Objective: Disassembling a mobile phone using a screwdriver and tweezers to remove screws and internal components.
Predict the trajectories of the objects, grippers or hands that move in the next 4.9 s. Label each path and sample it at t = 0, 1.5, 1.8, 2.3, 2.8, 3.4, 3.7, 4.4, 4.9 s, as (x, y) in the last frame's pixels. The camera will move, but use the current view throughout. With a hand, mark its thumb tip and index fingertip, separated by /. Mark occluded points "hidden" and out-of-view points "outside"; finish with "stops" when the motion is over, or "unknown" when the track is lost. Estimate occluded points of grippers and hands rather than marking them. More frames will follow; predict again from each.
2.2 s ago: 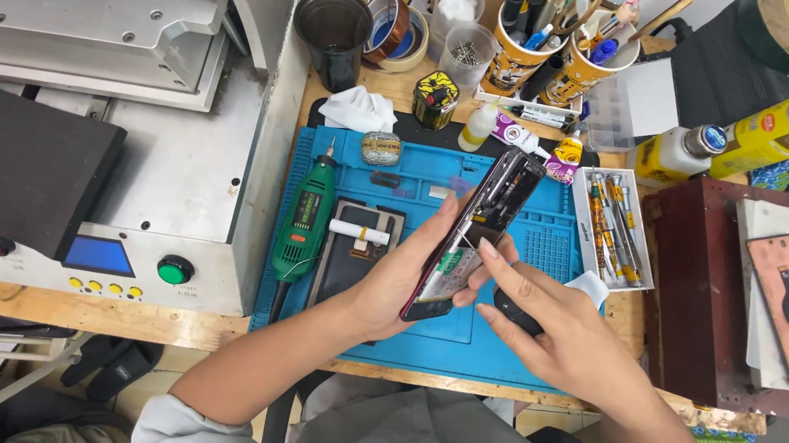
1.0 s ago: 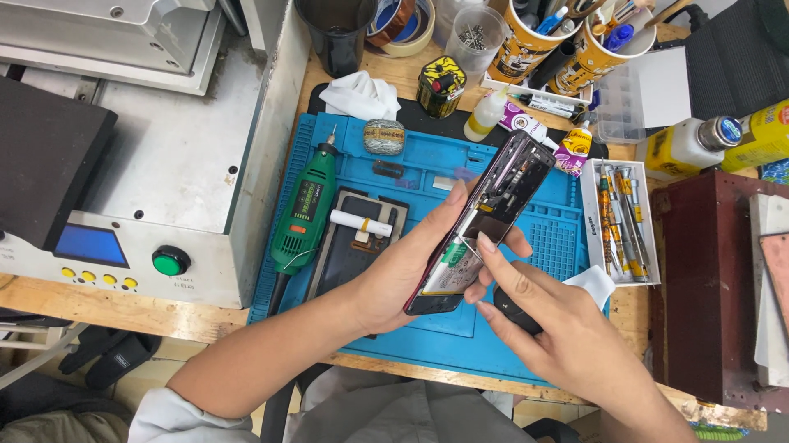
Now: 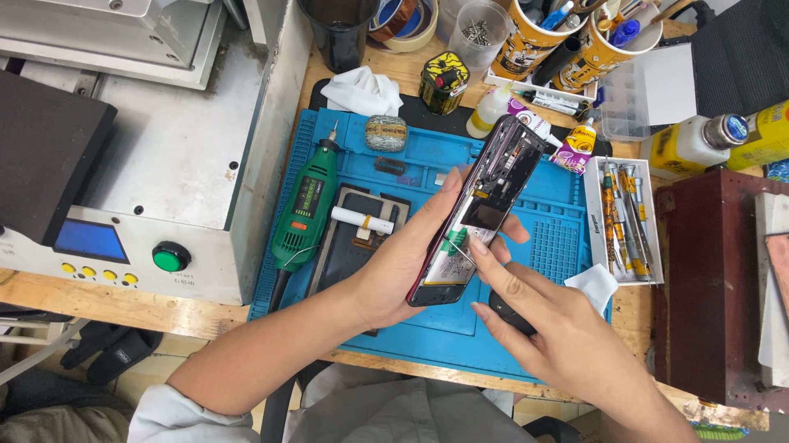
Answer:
opened smartphone with exposed battery: (476, 212) (464, 203) (462, 202) stops
black electric screwdriver-style tool with thin metal shaft: (512, 311) (497, 320) stops
left hand: (452, 176)/(514, 189) (440, 168)/(507, 187) (438, 167)/(505, 187) (437, 167)/(504, 185) (434, 166)/(501, 176) stops
right hand: (480, 318)/(472, 245) (468, 324)/(455, 254) (465, 324)/(452, 254) stops

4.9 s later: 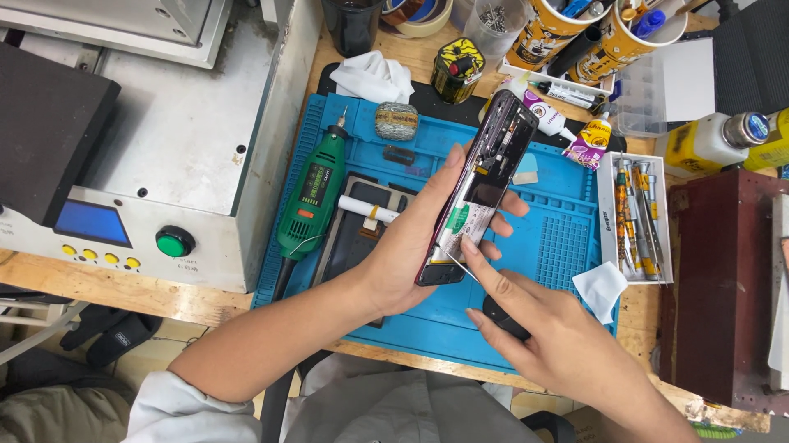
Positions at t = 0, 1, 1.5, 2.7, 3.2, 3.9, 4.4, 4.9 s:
opened smartphone with exposed battery: (477, 188) (478, 187) (475, 186) (458, 180) (457, 178) (452, 175) (470, 172) (485, 304)
black electric screwdriver-style tool with thin metal shaft: (505, 317) (509, 320) (506, 319) (485, 331) (483, 331) (482, 334) (592, 312) (635, 332)
left hand: (455, 153)/(520, 169) (454, 156)/(521, 159) (450, 155)/(511, 144) (418, 158)/(483, 142) (417, 156)/(480, 141) (410, 152)/(485, 146) (487, 187)/(501, 138) (501, 355)/(489, 281)
right hand: (472, 322)/(464, 246) (474, 325)/(467, 246) (473, 324)/(468, 243) (450, 337)/(455, 251) (450, 336)/(453, 251) (448, 337)/(451, 253) (568, 275)/(607, 186) (603, 284)/(595, 221)

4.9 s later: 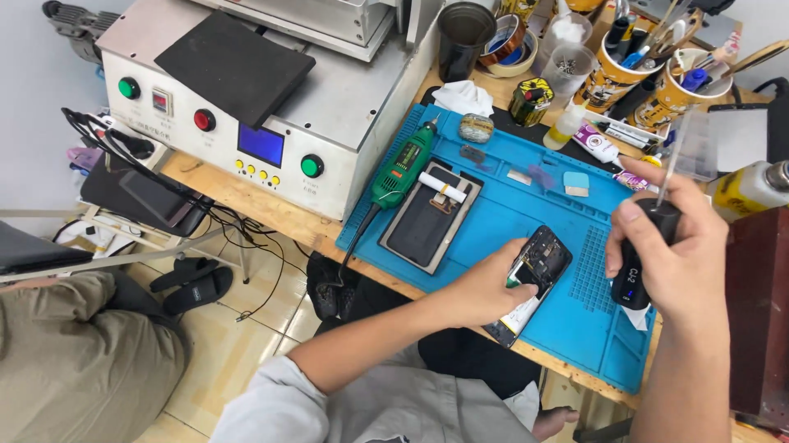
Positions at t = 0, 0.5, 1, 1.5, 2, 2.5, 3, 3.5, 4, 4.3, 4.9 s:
opened smartphone with exposed battery: (528, 283) (529, 273) (523, 274) (523, 274) (523, 274) (523, 274) (523, 274) (523, 274) (523, 274) (523, 274) (539, 270)
black electric screwdriver-style tool with thin metal shaft: (645, 246) (594, 273) (531, 368) outside outside outside outside outside outside (587, 406) (592, 402)
left hand: (538, 283)/(536, 237) (531, 279)/(521, 216) (444, 372)/(455, 370) (372, 424)/(382, 438) outside outside outside outside (484, 360)/(486, 340) (568, 324)/(536, 267) (565, 264)/(530, 220)
right hand: (622, 202)/(621, 163) (550, 265)/(530, 216) (511, 390)/(472, 357) outside outside outside outside outside (571, 427)/(578, 411) (582, 359)/(587, 347) (588, 356)/(584, 337)

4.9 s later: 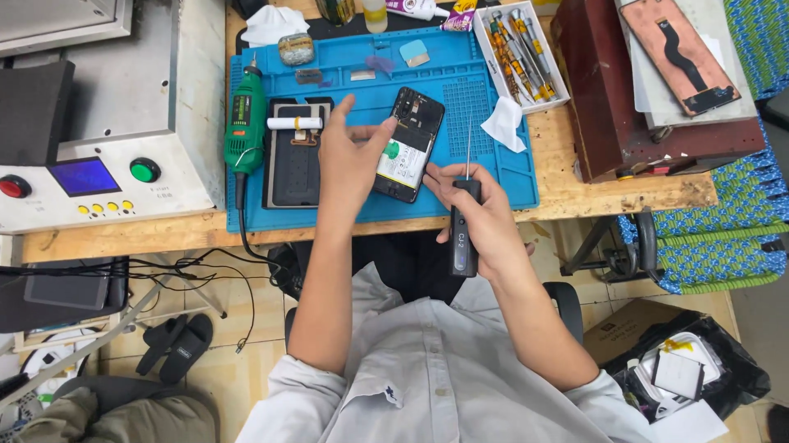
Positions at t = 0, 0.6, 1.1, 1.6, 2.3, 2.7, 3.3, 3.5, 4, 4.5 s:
opened smartphone with exposed battery: (408, 144) (377, 62) outside (349, 28) (349, 29) (348, 27) stops
black electric screwdriver-style tool with thin metal shaft: (465, 221) (478, 158) (397, 92) (402, 92) (399, 99) (395, 98) (392, 101) (390, 100) stops
left hand: (394, 120)/(354, 100) (354, 62)/(362, 35) outside outside outside outside stops
right hand: (440, 186)/(437, 173) (438, 130)/(436, 115) (378, 107)/(331, 60) (403, 120)/(356, 87) (396, 125)/(352, 95) (392, 125)/(348, 92) (385, 128)/(344, 91) (382, 129)/(342, 89) (379, 129)/(341, 87) (375, 129)/(340, 85)

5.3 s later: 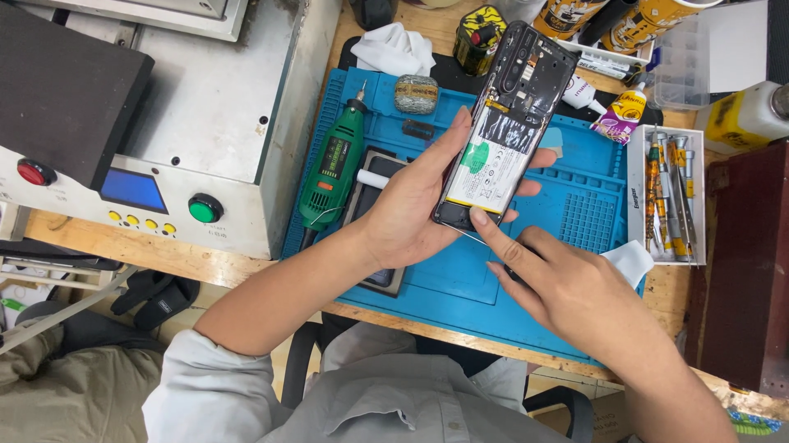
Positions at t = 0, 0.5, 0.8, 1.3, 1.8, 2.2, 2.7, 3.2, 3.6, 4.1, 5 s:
opened smartphone with exposed battery: (505, 129) (502, 124) (503, 124) (502, 123) (502, 122) (501, 126) (504, 125) (505, 128) (504, 127) (503, 122) (497, 111)
black electric screwdriver-style tool with thin metal shaft: (525, 263) (536, 262) (537, 260) (534, 261) (533, 261) (533, 264) (533, 262) (536, 262) (544, 259) (558, 260) (570, 258)
left hand: (462, 120)/(530, 118) (454, 108)/(531, 112) (455, 108)/(532, 113) (458, 108)/(531, 112) (458, 108)/(530, 112) (459, 111)/(531, 115) (462, 110)/(533, 113) (462, 112)/(536, 113) (461, 108)/(535, 111) (454, 101)/(536, 108) (445, 94)/(528, 96)
right hand: (496, 274)/(480, 218) (510, 273)/(488, 218) (510, 273)/(486, 218) (508, 275)/(488, 218) (506, 274)/(486, 217) (508, 274)/(487, 219) (508, 274)/(488, 219) (518, 275)/(488, 222) (523, 275)/(493, 218) (535, 274)/(501, 219) (547, 271)/(511, 217)

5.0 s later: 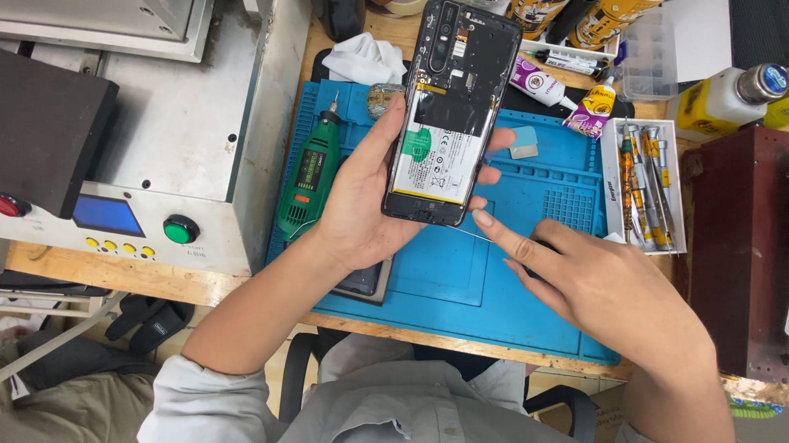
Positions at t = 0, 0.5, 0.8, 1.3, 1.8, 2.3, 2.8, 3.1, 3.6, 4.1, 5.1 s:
opened smartphone with exposed battery: (452, 116) (461, 116) (483, 127) (483, 252) (469, 243) (461, 239) stops
black electric screwdriver-style tool with thin metal shaft: (542, 255) (570, 261) (591, 245) (646, 243) (635, 250) (647, 263) (631, 265) (620, 265) (604, 266) (585, 267) (577, 268)
left hand: (398, 103)/(483, 99) (417, 124)/(477, 86) (457, 166)/(479, 111) (484, 181)/(562, 198) (497, 196)/(536, 277) (481, 181)/(551, 212) (486, 184)/(550, 210) (484, 185)/(546, 224) (488, 183)/(545, 229) (484, 184)/(540, 232) (483, 181)/(538, 231)
right hand: (522, 270)/(482, 218) (529, 226)/(535, 165) (561, 202)/(576, 150) (597, 216)/(613, 160) (583, 255)/(595, 164) (598, 264)/(584, 179) (585, 264)/(569, 184) (575, 265)/(554, 189) (566, 267)/(535, 200) (553, 271)/(522, 203) (541, 272)/(518, 201)

